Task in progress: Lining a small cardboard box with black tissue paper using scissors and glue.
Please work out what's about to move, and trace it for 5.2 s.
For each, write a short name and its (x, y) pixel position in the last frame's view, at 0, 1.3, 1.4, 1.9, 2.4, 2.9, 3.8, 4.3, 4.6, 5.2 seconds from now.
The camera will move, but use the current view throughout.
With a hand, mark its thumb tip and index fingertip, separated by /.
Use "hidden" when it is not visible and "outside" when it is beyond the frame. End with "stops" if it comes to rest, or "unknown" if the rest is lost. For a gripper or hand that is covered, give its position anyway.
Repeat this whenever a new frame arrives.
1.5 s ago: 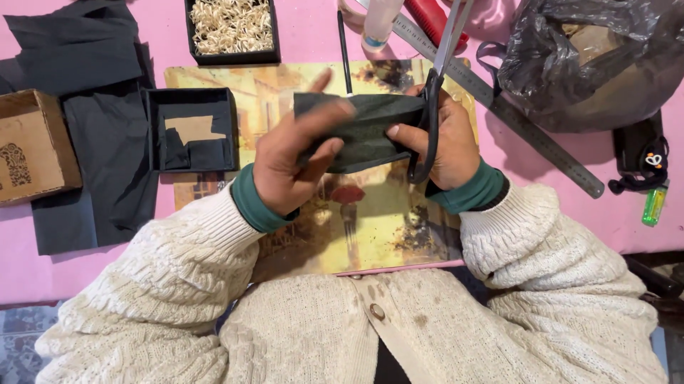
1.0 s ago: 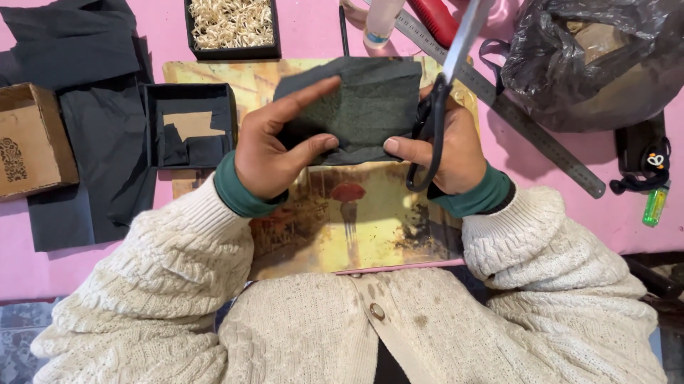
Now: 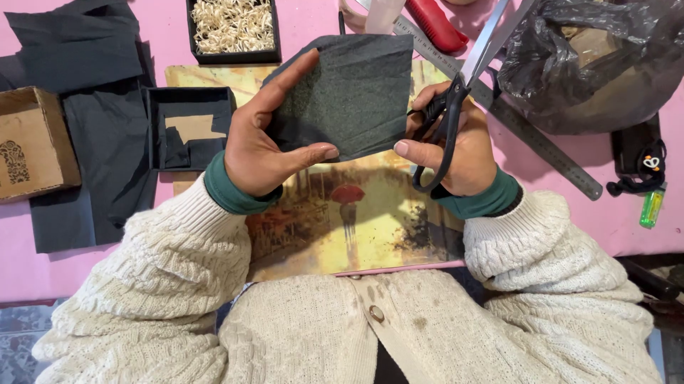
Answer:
small piece of black tissue paper: (342, 98) (343, 96) (344, 100) (344, 94) (342, 92) (349, 107) (323, 76) (341, 99) (339, 99) (335, 102)
black-handled scissors: (461, 87) (459, 78) (452, 81) (442, 87) (452, 81) (453, 73) (399, 159) stops
left hand: (337, 156)/(313, 61) (346, 155)/(307, 72) (349, 158)/(311, 74) (346, 154)/(304, 73) (345, 152)/(302, 68) (351, 158)/(318, 77) (340, 141)/(276, 55) (351, 153)/(311, 66) (350, 153)/(307, 62) (349, 150)/(309, 61)
right hand: (403, 153)/(419, 107) (417, 143)/(415, 87) (421, 142)/(412, 88) (395, 153)/(402, 93) (402, 153)/(411, 99) (405, 140)/(406, 89) (436, 177)/(425, 157) (374, 135)/(378, 138) (376, 144)/(382, 154) (370, 147)/(371, 149)

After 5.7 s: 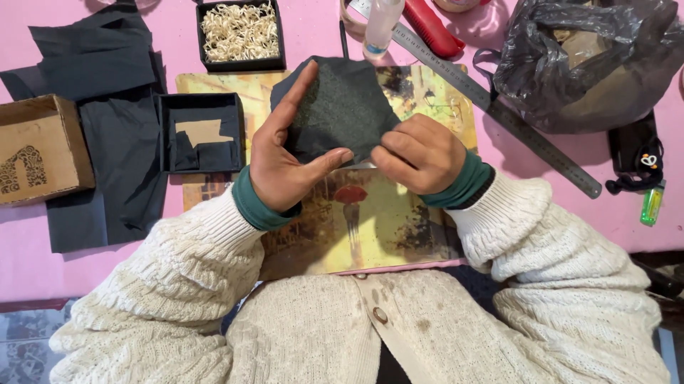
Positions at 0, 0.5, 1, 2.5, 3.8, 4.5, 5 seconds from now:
small piece of black tissue paper: (337, 111) (342, 109) (352, 114) (350, 117) (354, 112) (326, 91) (381, 144)
left hand: (351, 156)/(312, 71) (350, 162)/(314, 69) (347, 171)/(323, 81) (346, 169)/(324, 84) (351, 164)/(318, 76) (327, 154)/(273, 49) (361, 187)/(358, 106)
right hand: (377, 148)/(379, 149) (392, 148)/(395, 152) (440, 127)/(402, 116) (403, 159)/(422, 123) (410, 163)/(427, 130) (423, 180)/(410, 155) (466, 145)/(448, 75)

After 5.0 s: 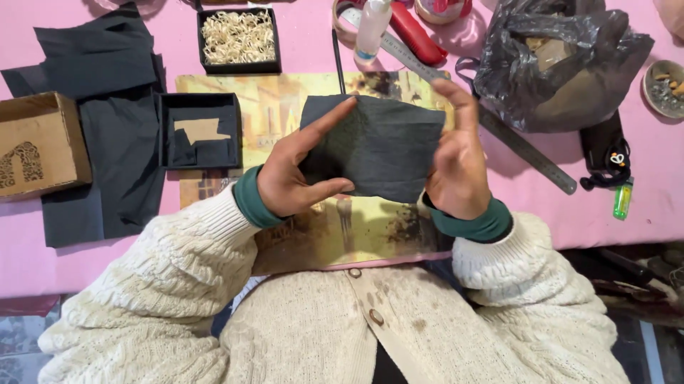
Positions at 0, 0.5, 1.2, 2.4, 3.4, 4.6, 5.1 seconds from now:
small piece of black tissue paper: (371, 146) (352, 128) (340, 125) (327, 171) (316, 156) (336, 168) (330, 163)
black-handled scissors: hidden hidden hidden hidden (414, 164) (460, 140) (419, 204)
left hand: (352, 189)/(348, 108) (339, 177)/(324, 87) (322, 172)/(305, 72) (324, 172)/(355, 169) (315, 155)/(342, 144) (330, 158)/(350, 140) (320, 155)/(341, 140)
right hand: (454, 148)/(437, 78) (402, 147)/(419, 93) (388, 175)/(407, 100) (392, 194)/(360, 126) (460, 184)/(447, 155) (398, 170)/(421, 158) (430, 249)/(402, 214)

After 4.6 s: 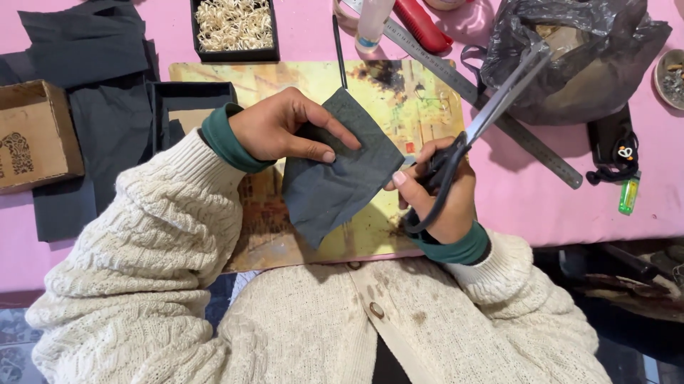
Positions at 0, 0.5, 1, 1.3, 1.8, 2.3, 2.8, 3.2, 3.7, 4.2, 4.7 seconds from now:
small piece of black tissue paper: (339, 169) (333, 164) (332, 168) (329, 168) (332, 174) (334, 183) (338, 192) (339, 200) (337, 206) (357, 147) (353, 154)
black-handled scissors: (463, 143) (420, 206) (405, 200) (405, 199) (404, 200) (401, 201) (400, 203) (396, 199) (393, 199) (451, 148) (471, 109)
left hand: (332, 159)/(353, 141) (323, 155)/(344, 141) (326, 159)/(347, 147) (326, 157)/(347, 144) (331, 166)/(352, 154) (334, 174)/(357, 162) (342, 181)/(365, 171) (347, 189)/(370, 179) (349, 192)/(372, 184) (348, 147)/(369, 123) (346, 156)/(360, 123)
right hand: (400, 172)/(423, 160) (432, 251)/(402, 215) (403, 240)/(393, 216) (403, 235)/(402, 221) (404, 235)/(398, 223) (397, 233)/(396, 224) (390, 228)/(393, 220) (384, 226)/(388, 220) (382, 228)/(386, 219) (420, 194)/(414, 147) (399, 131)/(429, 117)

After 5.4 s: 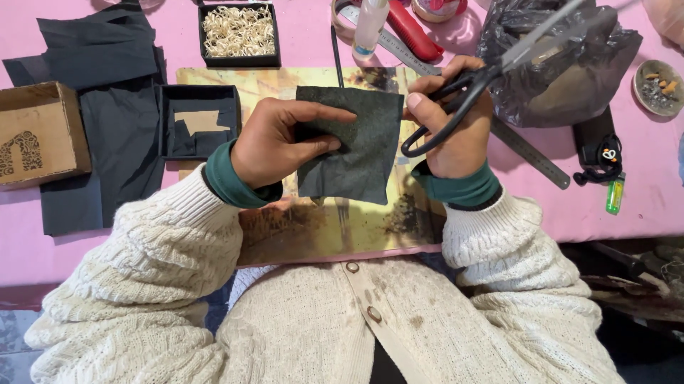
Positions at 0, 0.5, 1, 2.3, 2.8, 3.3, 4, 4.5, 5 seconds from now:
small piece of black tissue paper: (348, 144) (336, 120) (339, 132) (328, 103) (333, 106) (332, 110) (334, 114) (344, 126) (348, 134)
black-handled scissors: (489, 73) (457, 108) (453, 119) (423, 170) (391, 186) (392, 184) (395, 185) (401, 186) (402, 187)
left hand: (332, 148)/(349, 123) (327, 126)/(335, 94) (321, 145)/(334, 116) (313, 111)/(318, 83) (319, 114)/(325, 86) (319, 119)/(325, 91) (317, 124)/(323, 99) (327, 136)/(333, 109) (329, 141)/(337, 117)
right hand: (416, 103)/(450, 73) (390, 141)/(419, 120) (392, 161)/(417, 138) (404, 201)/(394, 184) (375, 224)/(369, 197) (378, 218)/(370, 195) (380, 219)/(376, 206) (393, 223)/(376, 204) (392, 225)/(376, 202)

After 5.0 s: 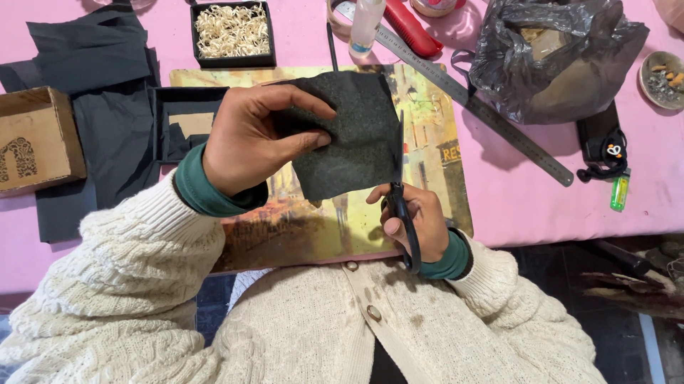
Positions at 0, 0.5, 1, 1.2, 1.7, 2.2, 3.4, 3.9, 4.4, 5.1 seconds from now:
small piece of black tissue paper: (341, 135) (341, 136) (338, 138) (339, 144) (338, 143) (339, 147) (341, 153) (346, 132) (358, 144) (334, 136)
black-handled scissors: (398, 188) (398, 191) (398, 193) (399, 194) (399, 194) (396, 193) (401, 183) (452, 137) (440, 71) (479, 67)
left hand: (322, 143)/(329, 118) (323, 144)/(328, 120) (322, 146)/(327, 121) (325, 150)/(330, 127) (322, 150)/(327, 127) (327, 154)/(332, 132) (328, 159)/(333, 141) (336, 147)/(340, 121) (329, 189)/(337, 161) (320, 140)/(334, 115)
right hand: (388, 227)/(372, 203) (385, 227)/(373, 206) (388, 226)/(377, 209) (389, 224)/(376, 208) (389, 226)/(374, 210) (379, 225)/(373, 203) (379, 212)/(383, 210) (390, 170)/(412, 144) (405, 136)/(406, 93) (416, 108)/(430, 74)

